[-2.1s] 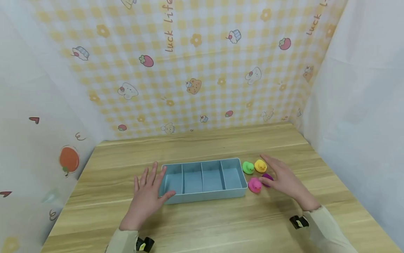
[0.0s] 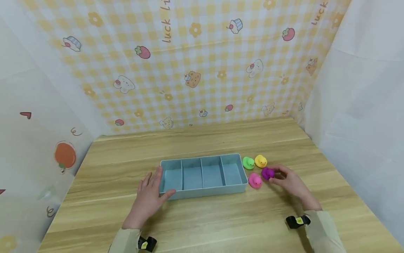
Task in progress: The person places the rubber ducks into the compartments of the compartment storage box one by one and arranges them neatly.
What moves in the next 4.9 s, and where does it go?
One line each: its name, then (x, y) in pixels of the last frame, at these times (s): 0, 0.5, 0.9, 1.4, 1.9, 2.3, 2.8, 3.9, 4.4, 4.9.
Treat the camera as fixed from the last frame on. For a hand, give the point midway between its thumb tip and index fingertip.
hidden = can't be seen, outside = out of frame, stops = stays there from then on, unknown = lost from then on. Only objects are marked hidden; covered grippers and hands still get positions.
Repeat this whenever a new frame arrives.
purple rubber duck: (268, 174) (268, 169) (261, 167) (247, 163) (233, 162) (224, 163) (212, 165) (192, 168) (179, 169) (167, 172)
right hand: (268, 175) (268, 169) (260, 168) (247, 165) (233, 162) (223, 163) (211, 166) (190, 169) (176, 170) (164, 175)

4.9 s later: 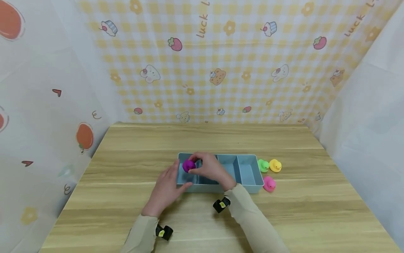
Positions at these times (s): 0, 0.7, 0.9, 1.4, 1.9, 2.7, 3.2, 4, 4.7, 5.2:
right hand: (185, 168) (183, 173) (183, 174) (184, 174) (184, 172) (193, 170) (202, 170) (213, 166) (221, 167) (230, 165)

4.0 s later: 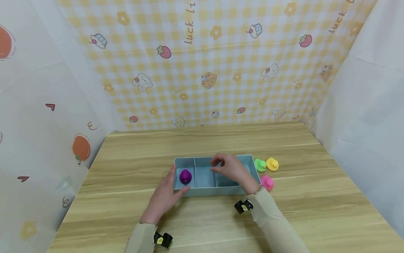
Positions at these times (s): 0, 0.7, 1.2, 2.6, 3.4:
right hand: (208, 168) (217, 169) (226, 166) (264, 169) (266, 181)

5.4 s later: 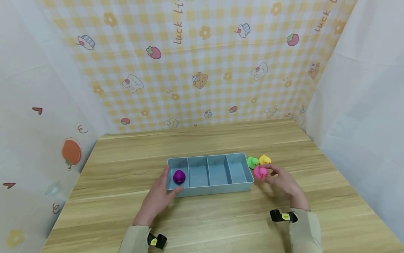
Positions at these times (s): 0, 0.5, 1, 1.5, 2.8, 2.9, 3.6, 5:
pink rubber duck: hidden (258, 168) (254, 165) (249, 165) (238, 165) (237, 165) (230, 167) (221, 166)

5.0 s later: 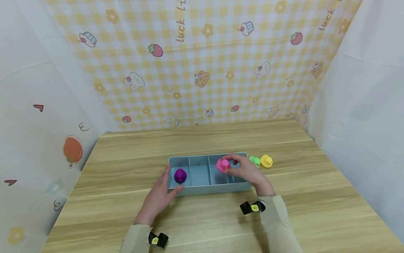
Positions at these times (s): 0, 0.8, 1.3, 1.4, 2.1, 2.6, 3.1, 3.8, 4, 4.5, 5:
pink rubber duck: (223, 165) (214, 166) (209, 167) (207, 167) (201, 170) (199, 173) (198, 175) stops
right hand: (221, 167) (212, 168) (205, 169) (204, 170) (197, 173) (196, 176) (196, 177) (197, 176) (197, 176) (198, 175) (201, 172)

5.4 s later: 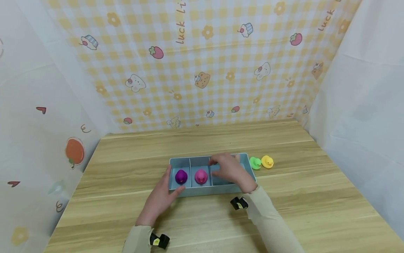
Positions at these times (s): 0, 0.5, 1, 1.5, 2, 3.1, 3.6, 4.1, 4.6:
right hand: (208, 171) (214, 171) (219, 170) (226, 169) (231, 170) (251, 163) (260, 161) (264, 160) (267, 159)

